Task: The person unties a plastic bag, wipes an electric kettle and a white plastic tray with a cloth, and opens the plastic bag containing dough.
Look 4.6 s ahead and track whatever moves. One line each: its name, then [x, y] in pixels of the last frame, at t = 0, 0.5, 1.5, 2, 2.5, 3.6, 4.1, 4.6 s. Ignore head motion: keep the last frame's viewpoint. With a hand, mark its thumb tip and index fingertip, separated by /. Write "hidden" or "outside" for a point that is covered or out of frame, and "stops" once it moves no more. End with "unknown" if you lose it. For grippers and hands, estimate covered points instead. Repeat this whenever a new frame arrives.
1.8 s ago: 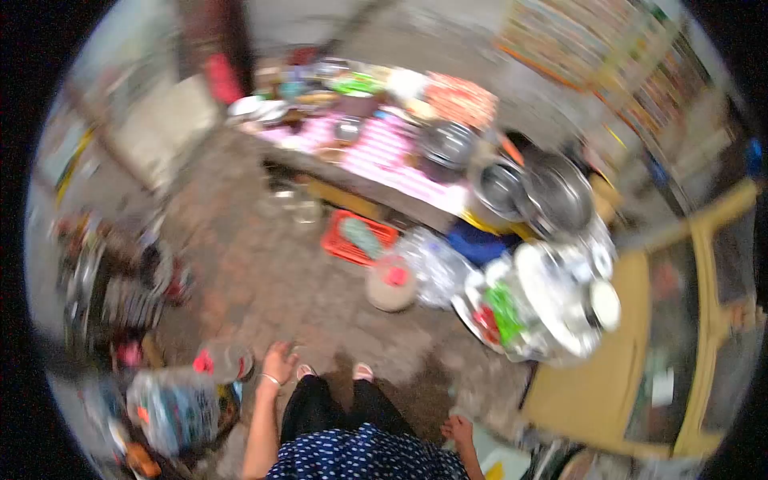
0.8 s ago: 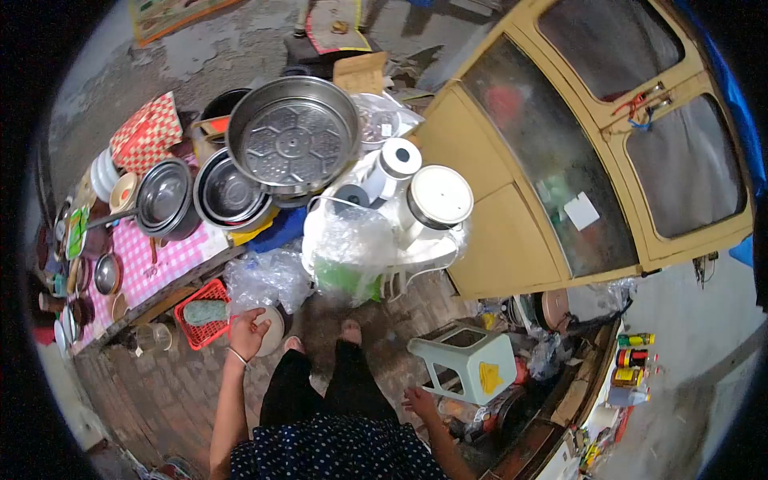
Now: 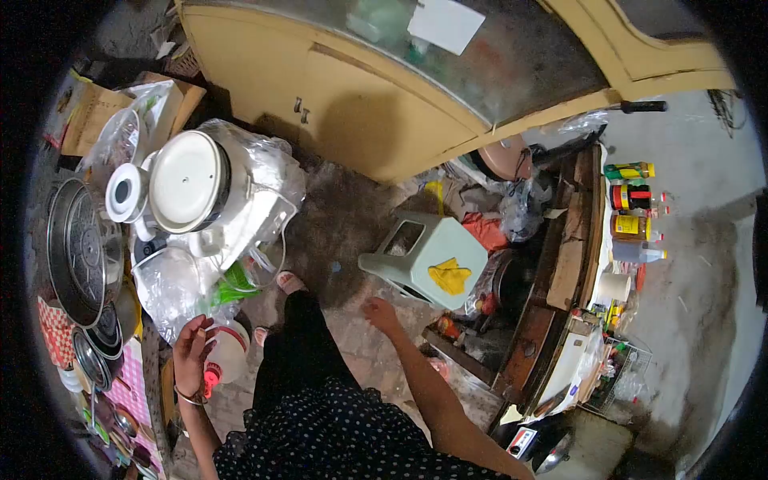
yellow cloth: [449, 276] [451, 275] [234, 300] [193, 279] [233, 311] [372, 362] [431, 328] [436, 316]
large cream electric pot with lid: [196, 182] [196, 182] [196, 182] [194, 184] [225, 203] [416, 294] [476, 286] [471, 276]
left hand: [201, 332]/[203, 319] [219, 310]/[221, 302] [174, 350]/[179, 340] [162, 375]/[166, 366] [165, 360]/[169, 352] [323, 321]/[317, 308] [420, 311]/[413, 299] [448, 292]/[438, 279]
right hand: [362, 308]/[365, 302] [437, 275]/[441, 269] [230, 257]/[231, 249] [192, 240]/[199, 243] [232, 273]/[243, 266] [386, 335]/[385, 333] [449, 314]/[446, 316] [449, 299]/[440, 300]

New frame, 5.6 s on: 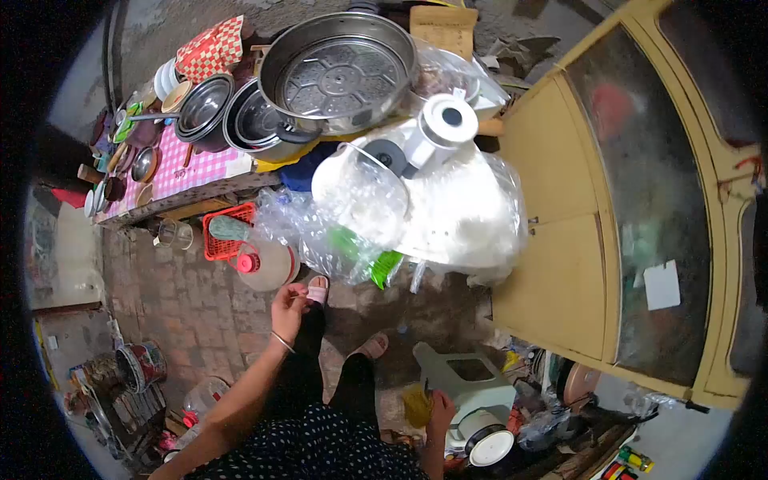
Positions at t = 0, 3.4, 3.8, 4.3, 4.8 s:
yellow cloth: [416, 406] [311, 254] [318, 256] [329, 260] [397, 287]
left hand: [304, 296]/[304, 290] [273, 221]/[280, 244] [293, 247]/[302, 275] [314, 220]/[322, 240] [370, 148]/[376, 154]
right hand: [437, 394]/[434, 392] [324, 252]/[331, 255] [316, 256]/[322, 257] [343, 265]/[339, 266] [421, 295]/[416, 290]

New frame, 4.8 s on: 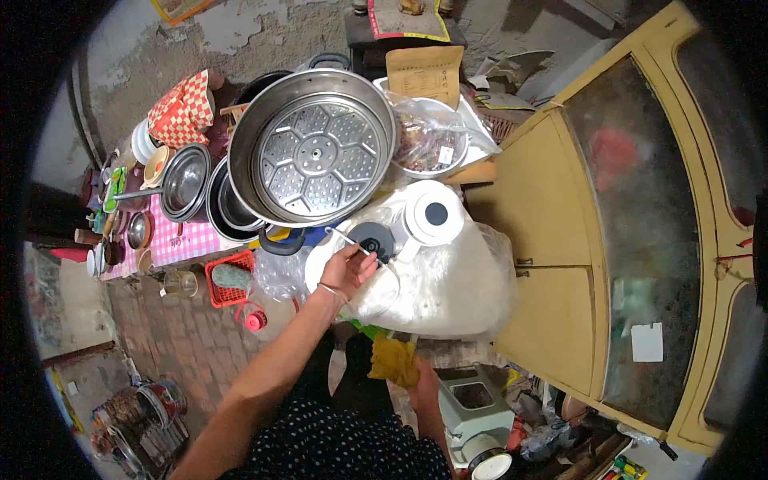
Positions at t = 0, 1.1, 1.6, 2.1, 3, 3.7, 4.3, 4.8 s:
yellow cloth: [394, 360] [372, 361] [390, 305] [404, 263] [382, 349] [189, 354] [154, 316] [160, 309]
white electric kettle with grey lid button: [426, 217] [426, 217] [426, 217] [428, 220] [401, 288] [178, 305] [142, 278] [147, 273]
round grey kettle base with white cord: [371, 242] [370, 245] [365, 247] [279, 357] [148, 299] [145, 256] [157, 257] [156, 258]
left hand: [355, 246]/[361, 249] [247, 317]/[251, 313] [219, 333]/[235, 335] [140, 392]/[160, 403] [80, 321]/[87, 317] [89, 272]/[93, 263] [113, 307]/[116, 299] [117, 305]/[119, 297]
right hand: [415, 367]/[411, 360] [392, 351]/[385, 352] [411, 285]/[410, 273] [421, 252]/[417, 248] [408, 346]/[412, 326] [189, 347]/[192, 332] [151, 303]/[155, 298] [158, 296]/[161, 291]

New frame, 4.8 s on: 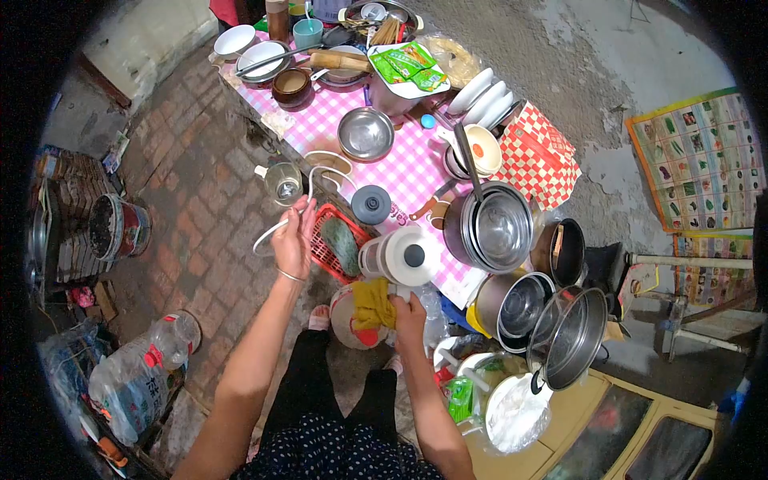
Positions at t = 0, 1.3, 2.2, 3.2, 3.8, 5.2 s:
yellow cloth: [372, 305] [379, 240] [377, 241] [373, 238] [372, 243] [390, 247]
white electric kettle with grey lid button: [401, 257] [398, 193] [384, 189] [384, 187] [383, 194] [396, 188]
left hand: [290, 209]/[304, 204] [298, 222]/[313, 222] [310, 232]/[318, 231] [327, 243]/[335, 245] [286, 300]/[292, 303] [284, 301]/[288, 302]
right hand: [394, 298]/[394, 291] [399, 232]/[399, 227] [388, 222]/[391, 213] [386, 219]/[389, 213] [384, 219]/[386, 218] [409, 233]/[416, 231]

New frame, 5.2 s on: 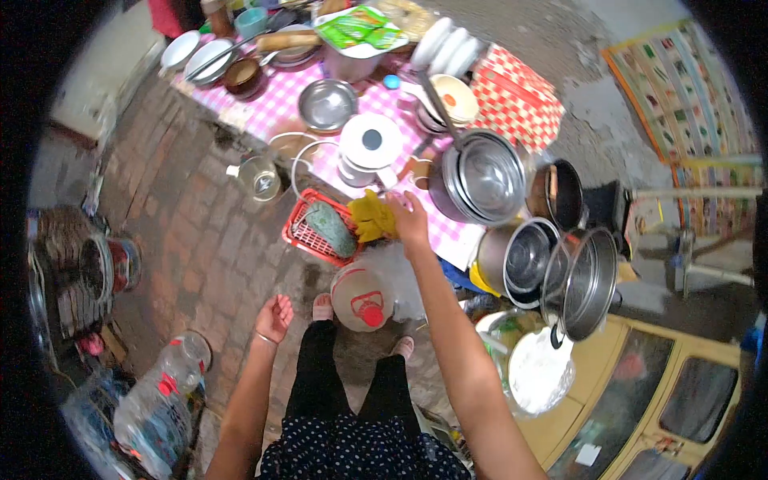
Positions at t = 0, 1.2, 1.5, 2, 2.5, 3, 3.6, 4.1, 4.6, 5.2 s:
yellow cloth: [372, 216] [505, 430] [500, 437] [500, 438] [522, 431] [540, 420] [539, 434] [528, 428] stops
small knotted plastic bag of dough: hidden [558, 361] [548, 343] [582, 379] [588, 395] [582, 402] [599, 417] [560, 402] [553, 393] [537, 401]
large clear plastic bag: [542, 378] [542, 378] [542, 378] [542, 378] [542, 378] [548, 389] [545, 394] stops
left hand: [275, 297]/[280, 297] [546, 375]/[548, 368] [542, 346]/[548, 333] [581, 376]/[576, 376] [591, 388]/[587, 386] [586, 398]/[581, 395] [599, 418]/[595, 412] [556, 400]/[551, 396] [541, 402]/[538, 395] [527, 386]/[527, 380]
right hand: [389, 197]/[397, 195] [513, 431]/[509, 427] [507, 440]/[503, 435] [507, 442]/[504, 436] [531, 431]/[534, 429] [550, 420]/[548, 418] [552, 428]/[548, 427] [542, 420]/[535, 420] [540, 422]/[533, 423] [541, 428]/[536, 425]

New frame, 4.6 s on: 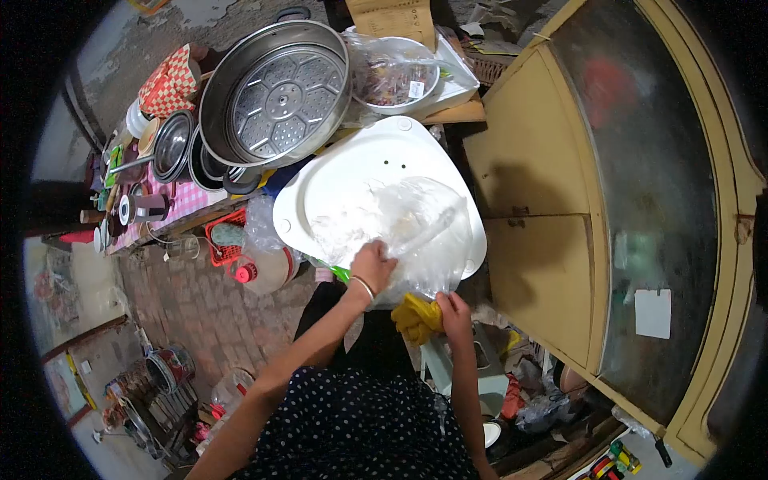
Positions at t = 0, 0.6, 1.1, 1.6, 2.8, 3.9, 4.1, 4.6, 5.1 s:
yellow cloth: [416, 318] [409, 326] hidden hidden [157, 343] [106, 270] [105, 265] [107, 265] [108, 303]
small knotted plastic bag of dough: [408, 234] [407, 262] hidden hidden [127, 312] [101, 283] [102, 276] [103, 276] [107, 287]
large clear plastic bag: [420, 238] [423, 240] hidden hidden [135, 285] [108, 273] [108, 268] [109, 270] [116, 276]
left hand: [395, 262]/[381, 253] [368, 248]/[362, 240] unknown

